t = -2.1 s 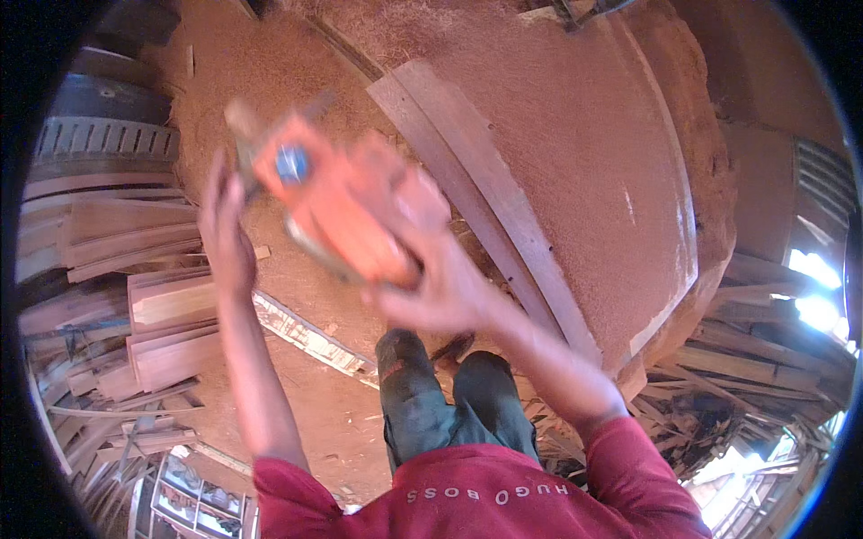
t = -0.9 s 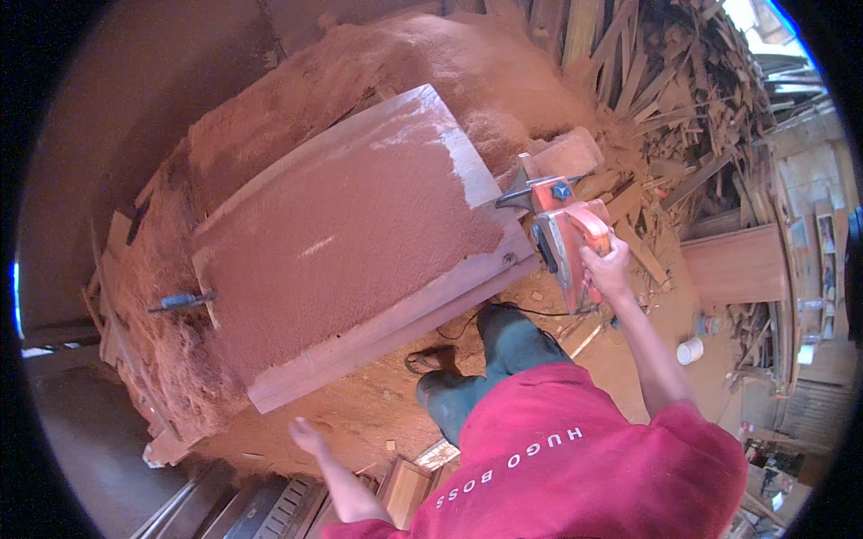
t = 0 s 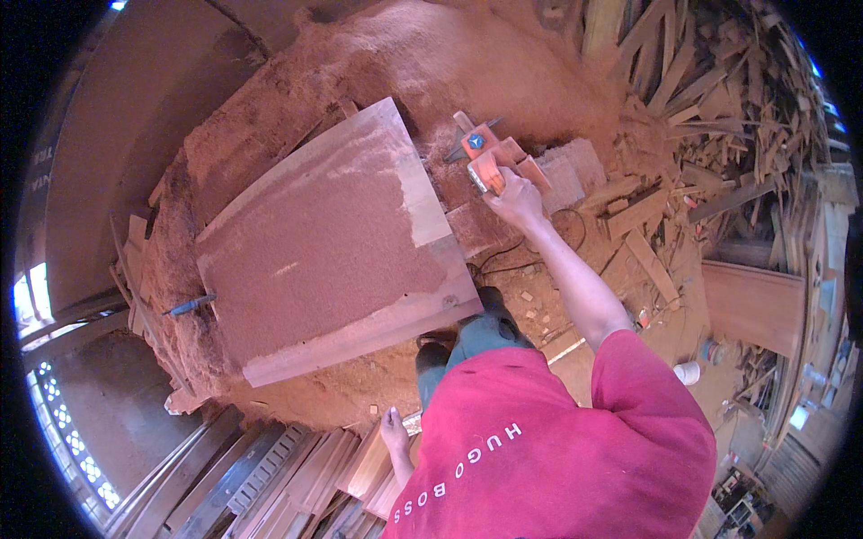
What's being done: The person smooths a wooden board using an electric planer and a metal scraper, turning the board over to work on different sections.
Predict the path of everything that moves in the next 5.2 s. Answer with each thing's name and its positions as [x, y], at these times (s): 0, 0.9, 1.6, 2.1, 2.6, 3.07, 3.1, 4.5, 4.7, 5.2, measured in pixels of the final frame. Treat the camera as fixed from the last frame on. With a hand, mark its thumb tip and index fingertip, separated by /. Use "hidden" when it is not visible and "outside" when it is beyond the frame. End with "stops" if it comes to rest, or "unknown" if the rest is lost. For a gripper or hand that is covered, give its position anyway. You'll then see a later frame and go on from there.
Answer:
orange electric planer: [495, 159] [524, 168] stops
left hand: [394, 411]/[395, 411] [354, 456]/[352, 453] [394, 473]/[398, 472] [255, 432]/[258, 431] [185, 309]/[184, 304] [192, 296]/[192, 297] [192, 296]/[193, 296] [191, 291]/[191, 298] [175, 305]/[177, 309] [168, 309]/[163, 306]
right hand: [487, 193]/[499, 174] [423, 301]/[431, 290] [176, 319]/[175, 305] [184, 313]/[191, 308] [174, 309]/[179, 306] [182, 312]/[182, 302] [183, 311]/[182, 302] [190, 302]/[187, 296] [187, 312]/[186, 303] [282, 359]/[285, 353]

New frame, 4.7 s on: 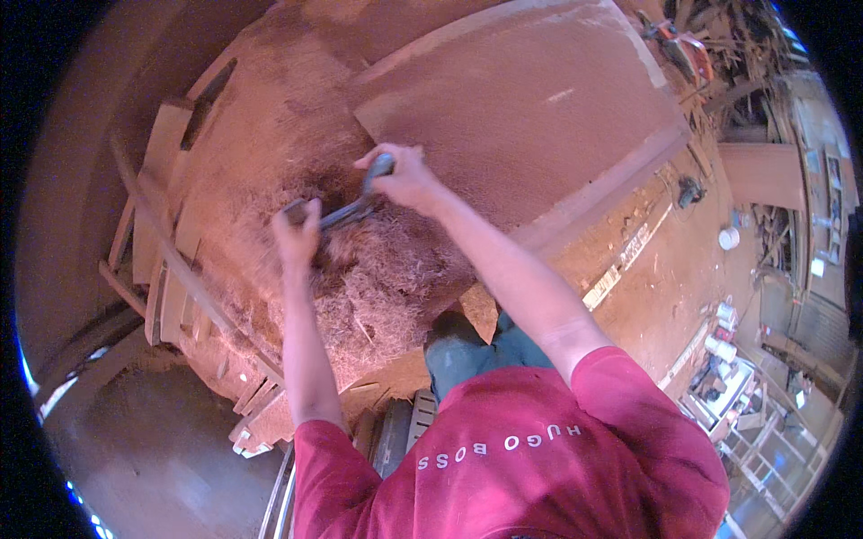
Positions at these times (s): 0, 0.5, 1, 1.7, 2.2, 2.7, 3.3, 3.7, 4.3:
wide wooden panel: [526, 119] [526, 119] [527, 109] [575, 107] [544, 14] outside outside outside outside
metal F-clamp with blue handle: [345, 212] [259, 244] [267, 263] stops
left hand: [310, 198]/[308, 211] [251, 250]/[233, 255] [497, 279]/[496, 281] [528, 285]/[514, 275] [521, 110]/[503, 118] outside outside [363, 33]/[315, 60] unknown
right hand: [372, 184]/[365, 170] [536, 231]/[536, 223] [637, 170]/[629, 175] [692, 138]/[683, 146] [740, 26]/[721, 31] unknown

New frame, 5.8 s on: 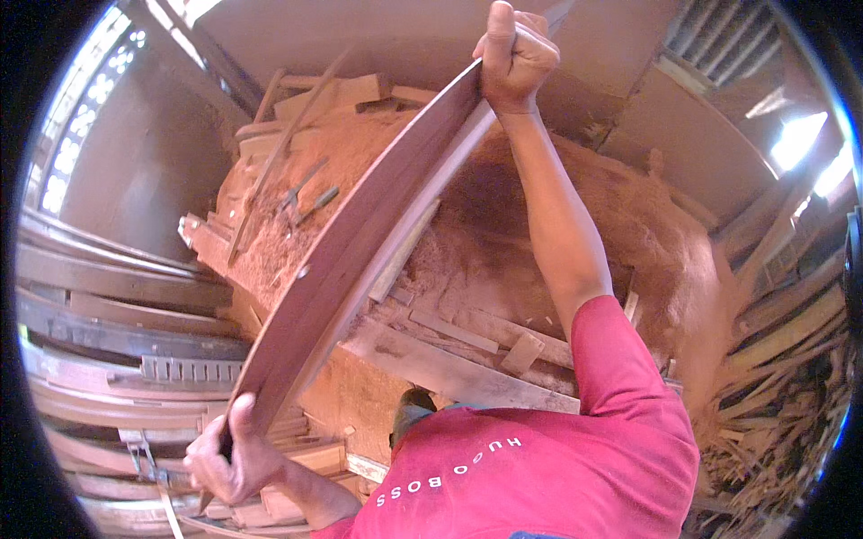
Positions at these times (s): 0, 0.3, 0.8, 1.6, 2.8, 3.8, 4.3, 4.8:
wide wooden panel: [364, 229] [352, 249] [311, 250] [458, 329] [490, 303] [460, 286] stops
left hand: [234, 393]/[215, 418] [264, 356]/[247, 382] [229, 268]/[205, 294] [352, 436]/[376, 431] [424, 399]/[416, 404] [309, 333]/[299, 331] [300, 200]/[298, 195] [275, 199]/[273, 188]
right hand: [482, 29]/[483, 42] [448, 48]/[442, 69] [340, 209]/[365, 172] [514, 348]/[507, 336] [587, 352]/[578, 362] [500, 378]/[503, 370] [410, 389]/[415, 381] [377, 341]/[381, 335]

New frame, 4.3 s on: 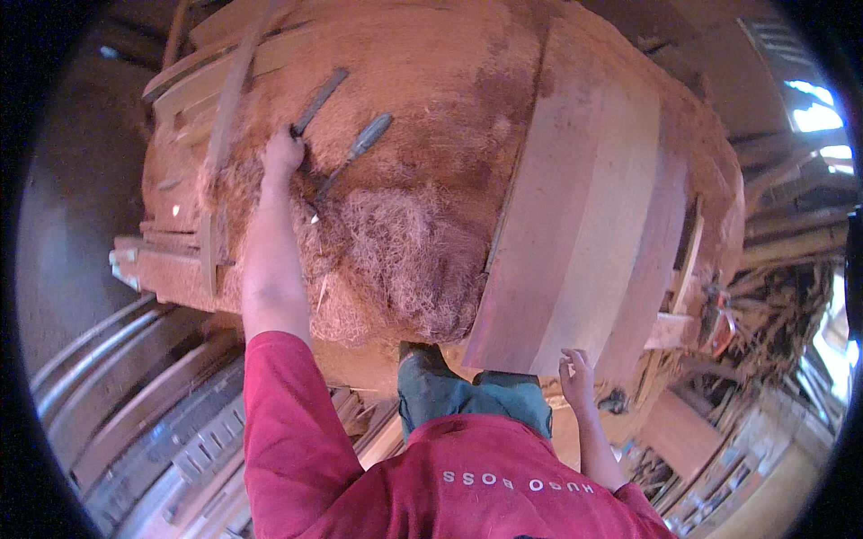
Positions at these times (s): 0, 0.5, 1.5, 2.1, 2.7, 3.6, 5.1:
metal F-clamp with blue handle: [324, 148] [310, 151] [496, 205] [489, 202] [493, 202] [518, 215] [481, 200]
left hand: [298, 137]/[288, 129] [276, 153]/[267, 134] [452, 199]/[467, 189] [446, 196]/[455, 191] [485, 176]/[467, 192] [507, 184]/[489, 195] [467, 171]/[451, 186]
right hand: [564, 361]/[567, 350] [523, 324]/[525, 315] [537, 223]/[546, 212] [525, 213]/[536, 208] [527, 207]/[540, 202] [552, 236]/[556, 219] [509, 186]/[511, 200]

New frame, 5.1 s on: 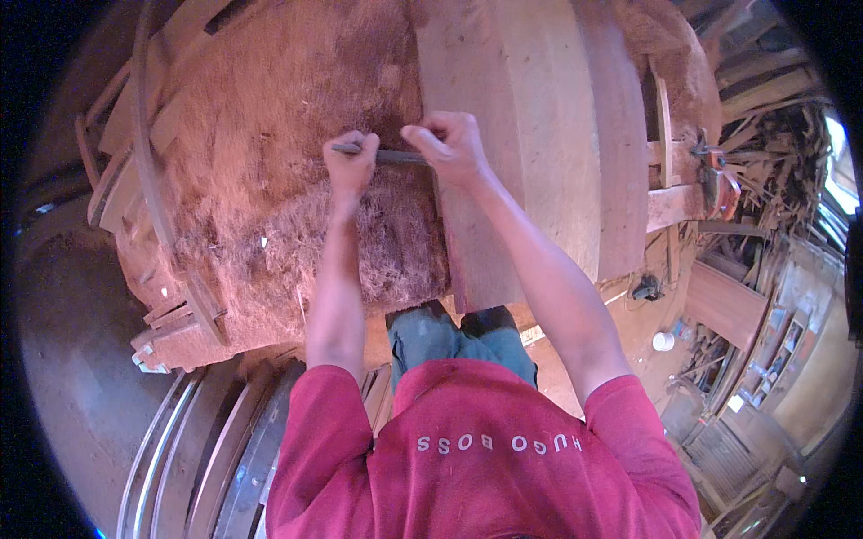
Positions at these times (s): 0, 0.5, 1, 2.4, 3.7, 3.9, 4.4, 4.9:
wide wooden panel: [533, 141] [533, 141] [531, 122] [523, 110] [527, 127] stops
metal F-clamp with blue handle: [395, 156] [273, 168] [279, 150] [279, 150] [284, 151] [279, 155] [254, 219] [381, 180]
left hand: [371, 136]/[363, 157] [252, 138]/[235, 141] [453, 162]/[437, 163] [423, 89]/[399, 100] [251, 118]/[231, 122] [251, 124]/[233, 125] [307, 210]/[309, 183] [358, 160]/[349, 184]
right hand: [401, 135]/[415, 145] [499, 195]/[497, 187] [578, 274]/[557, 265] [638, 126]/[631, 141] [584, 224]/[590, 213] [523, 227]/[526, 213] [335, 214]/[338, 188] [429, 172]/[432, 147]

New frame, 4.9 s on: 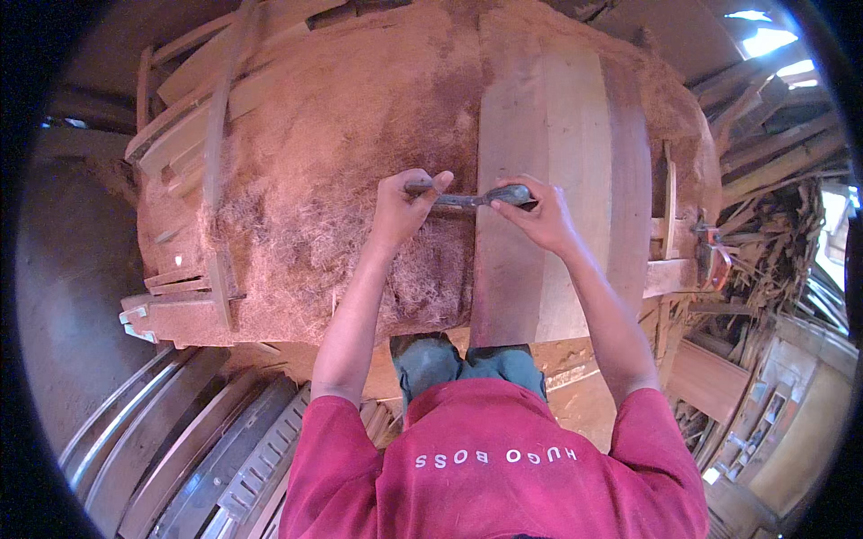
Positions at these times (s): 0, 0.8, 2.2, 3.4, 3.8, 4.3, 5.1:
wide wooden panel: [560, 195] [560, 195] [560, 195] [564, 237] [571, 213] [577, 203] [571, 214]
metal F-clamp with blue handle: [462, 199] [494, 191] [489, 185] [538, 204] [525, 194] [542, 190] [525, 187]
left hand: [448, 178]/[430, 197] [484, 174]/[463, 191] [470, 164]/[465, 168] [525, 169]/[523, 177] [525, 158]/[519, 176] [541, 159]/[531, 176] [523, 157]/[519, 172]
right hand: [498, 203]/[502, 185] [515, 201]/[523, 189] [508, 197]/[525, 186] [610, 309]/[601, 312] stops

